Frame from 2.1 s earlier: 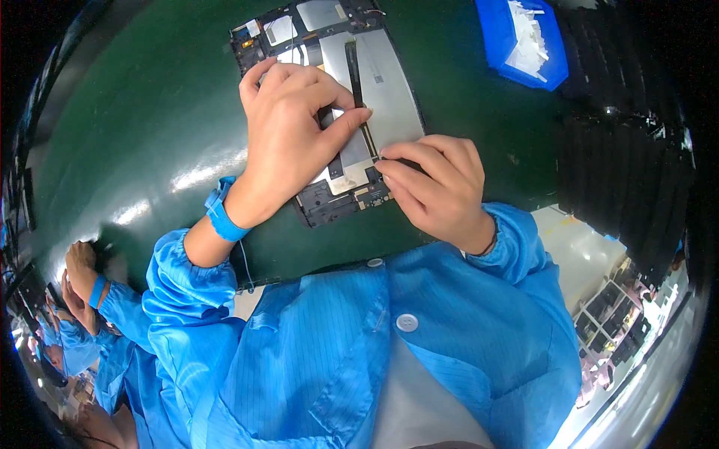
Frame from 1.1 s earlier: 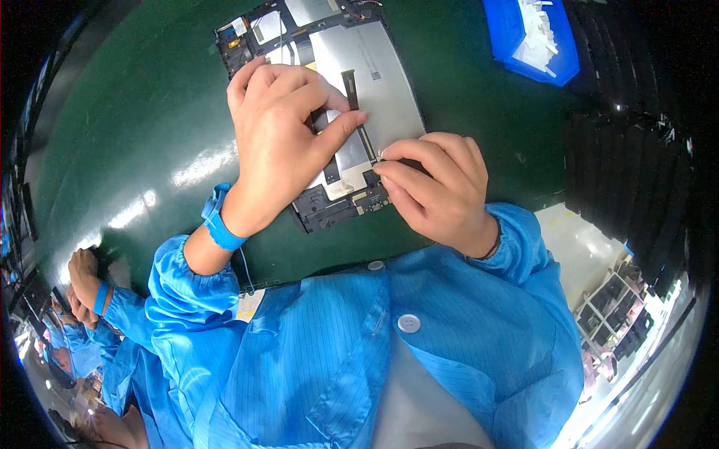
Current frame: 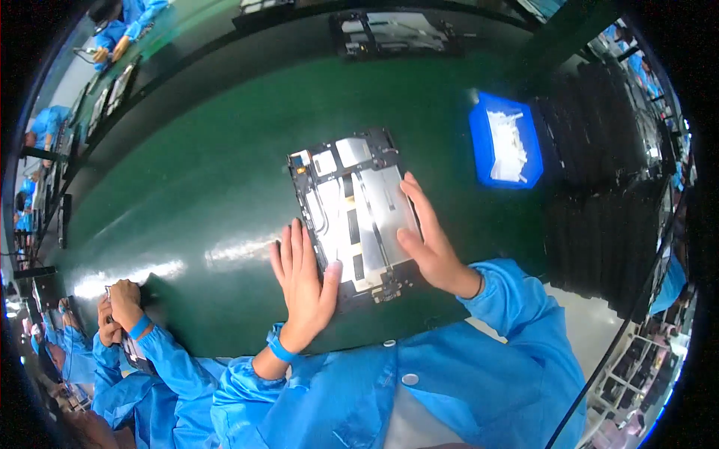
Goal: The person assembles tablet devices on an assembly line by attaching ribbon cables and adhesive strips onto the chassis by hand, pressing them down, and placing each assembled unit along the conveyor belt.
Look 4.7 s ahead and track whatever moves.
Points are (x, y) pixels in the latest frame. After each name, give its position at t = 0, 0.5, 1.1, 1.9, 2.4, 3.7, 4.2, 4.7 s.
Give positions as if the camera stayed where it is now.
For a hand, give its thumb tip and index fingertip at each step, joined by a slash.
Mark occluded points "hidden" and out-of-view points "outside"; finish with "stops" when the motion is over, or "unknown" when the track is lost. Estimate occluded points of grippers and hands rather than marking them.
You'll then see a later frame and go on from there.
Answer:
open tablet chassis: (353, 216) (258, 115) (190, 107) stops
open tablet chassis: (393, 34) (393, 34) (373, 28) (304, 74) (346, 242) (372, 218) (380, 217) (407, 225)
white adhesive backing strip: hidden hidden hidden (404, 51) (398, 295) stops
left hand: (334, 264)/(308, 227) (215, 133)/(207, 124) (325, 48)/(297, 57) (239, 89)/(237, 79) (314, 134)/(322, 118) (366, 222)/(360, 214) (371, 218)/(366, 209) (379, 212)/(373, 177)
right hand: (400, 234)/(406, 184) (396, 225)/(393, 181) (378, 261)/(366, 225) (398, 280)/(383, 269) (435, 225)/(421, 220) (521, 147)/(527, 145) (410, 283)/(393, 268) (455, 258)/(423, 254)

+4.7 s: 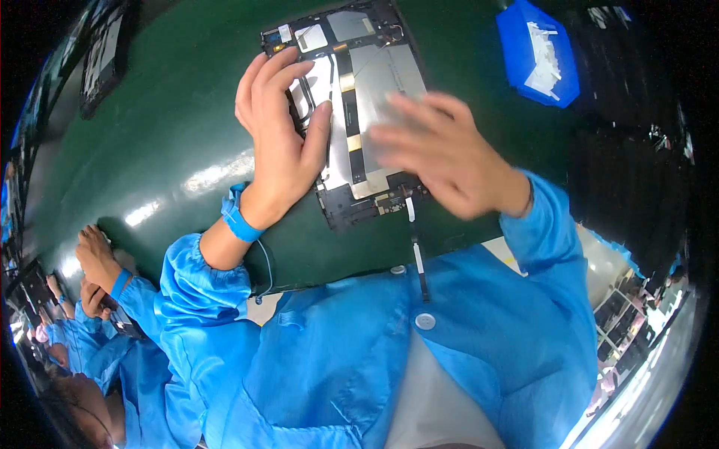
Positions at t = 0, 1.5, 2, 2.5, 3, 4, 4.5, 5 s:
open tablet chassis: (351, 114) (366, 104) (370, 106) (363, 116) (365, 120) (365, 117) (354, 103) (345, 103)
white adhesive backing strip: (410, 209) hidden (475, 99) hidden hidden hidden hidden hidden
left hand: (326, 108)/(311, 63) (389, 196)/(408, 194) (393, 189)/(399, 192) (380, 119)/(368, 115) (388, 118)/(377, 112) (385, 119)/(372, 112) (374, 113)/(370, 83) (350, 90)/(349, 51)
right hand: (430, 166)/(386, 160) (424, 182)/(415, 177) (488, 82)/(476, 81) (476, 139)/(475, 128) (418, 190)/(413, 178) (420, 183)/(413, 174) (398, 207)/(395, 165) (394, 216)/(396, 140)

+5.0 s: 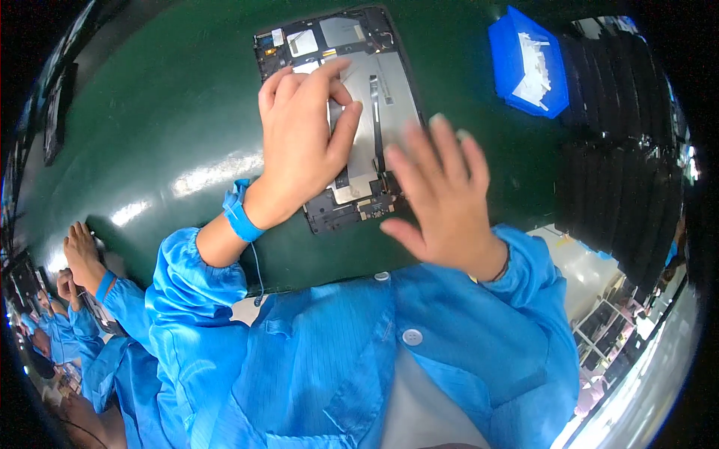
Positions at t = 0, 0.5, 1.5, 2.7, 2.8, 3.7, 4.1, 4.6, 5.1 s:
open tablet chassis: (346, 118) (345, 115) (354, 115) (339, 125) (337, 126) (327, 130) (336, 129) (339, 122) (341, 120)
left hand: (351, 106)/(353, 71) (359, 146)/(351, 139) (365, 159)/(366, 153) (354, 124)/(341, 119) (353, 124)/(340, 120) (323, 104)/(308, 63) (354, 154)/(350, 76) (354, 162)/(365, 85) (302, 128)/(254, 77)
right hand: (386, 221)/(391, 153) (406, 137)/(398, 110) (404, 55)/(417, 52) (378, 219)/(376, 171) (376, 220)/(374, 172) (362, 166)/(359, 117) (399, 163)/(403, 110) (388, 173)/(396, 110) (402, 157)/(412, 104)

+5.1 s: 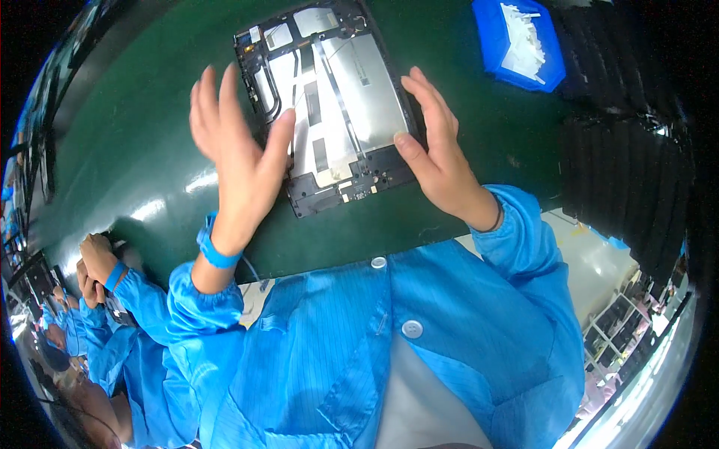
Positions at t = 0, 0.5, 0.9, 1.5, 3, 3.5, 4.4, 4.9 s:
open tablet chassis: (330, 106) (336, 114) (338, 110) (204, 36) (314, 109) (317, 109) (318, 109) (319, 127)
left hand: (290, 116)/(237, 71) (366, 222)/(259, 120) (368, 222)/(264, 114) (147, 100)/(157, 68) (319, 136)/(308, 129) (330, 136)/(312, 121) (345, 164)/(335, 158) (345, 140)/(331, 138)
right hand: (398, 140)/(405, 85) (411, 119)/(410, 71) (412, 119)/(405, 71) (391, 129)/(376, 83) (352, 107)/(349, 77) (337, 67)/(331, 41) (348, 97)/(336, 76) (379, 189)/(368, 175)

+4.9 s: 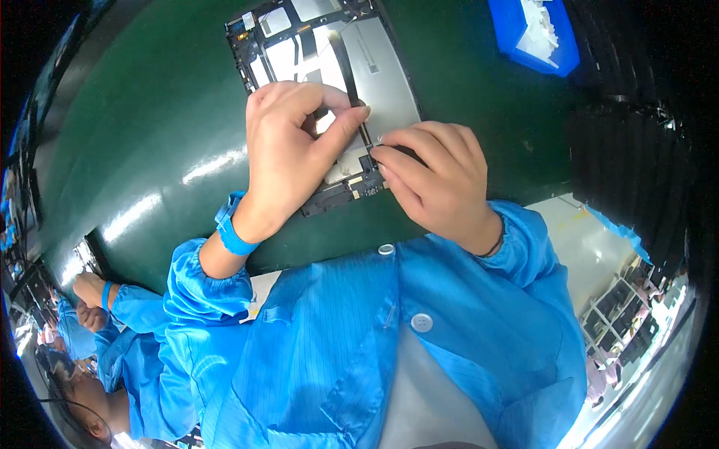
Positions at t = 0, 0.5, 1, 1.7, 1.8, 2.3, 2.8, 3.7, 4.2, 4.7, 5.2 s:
open tablet chassis: (330, 101) (327, 109) (328, 103) (325, 98) (325, 97) (318, 92) (339, 89) outside hidden hidden hidden
open tablet chassis: outside outside outside outside outside outside outside outside outside outside (181, 0)
left hand: (359, 115)/(344, 113) (363, 112)/(351, 110) (363, 111)/(351, 108) (361, 107)/(347, 105) (361, 107)/(347, 105) (358, 108)/(344, 91) (347, 183)/(367, 148) (216, 20)/(215, 19) outside/(171, 8) outside (155, 39)/(159, 32)
right hand: (394, 168)/(384, 153) (395, 172)/(387, 157) (396, 170)/(389, 156) (394, 172)/(391, 154) (395, 173)/(391, 154) (393, 182)/(374, 151) (426, 84)/(414, 36) outside (340, 93)/(320, 82) (366, 131)/(344, 120) (434, 77)/(419, 47)

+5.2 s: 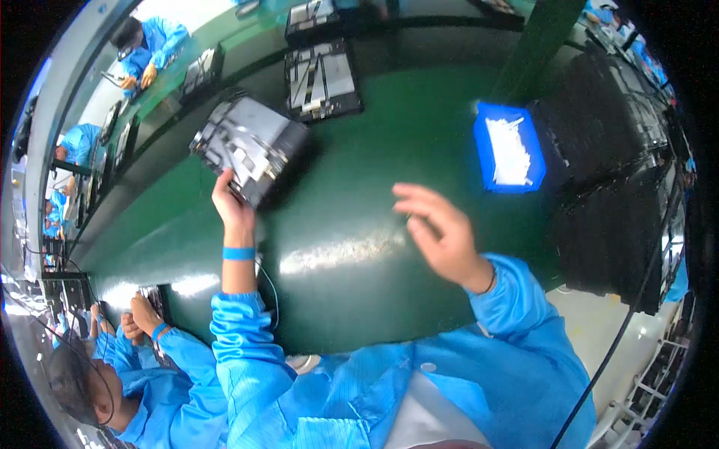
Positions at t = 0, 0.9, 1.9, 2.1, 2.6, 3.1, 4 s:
open tablet chassis: (249, 146) (351, 256) (344, 258) (343, 258) (343, 260) (343, 258) (348, 253)
left hand: (230, 166)/(233, 161) (363, 297)/(362, 293) (364, 254)/(354, 247) (362, 256)/(352, 250) (360, 253)/(348, 228) (360, 263)/(355, 248) (371, 317)/(384, 316)
right hand: (414, 223)/(400, 204) (404, 272)/(395, 266) (528, 166)/(532, 156) (434, 253)/(422, 236) (391, 286)/(377, 267) (393, 277)/(398, 269) (408, 245)/(410, 238)

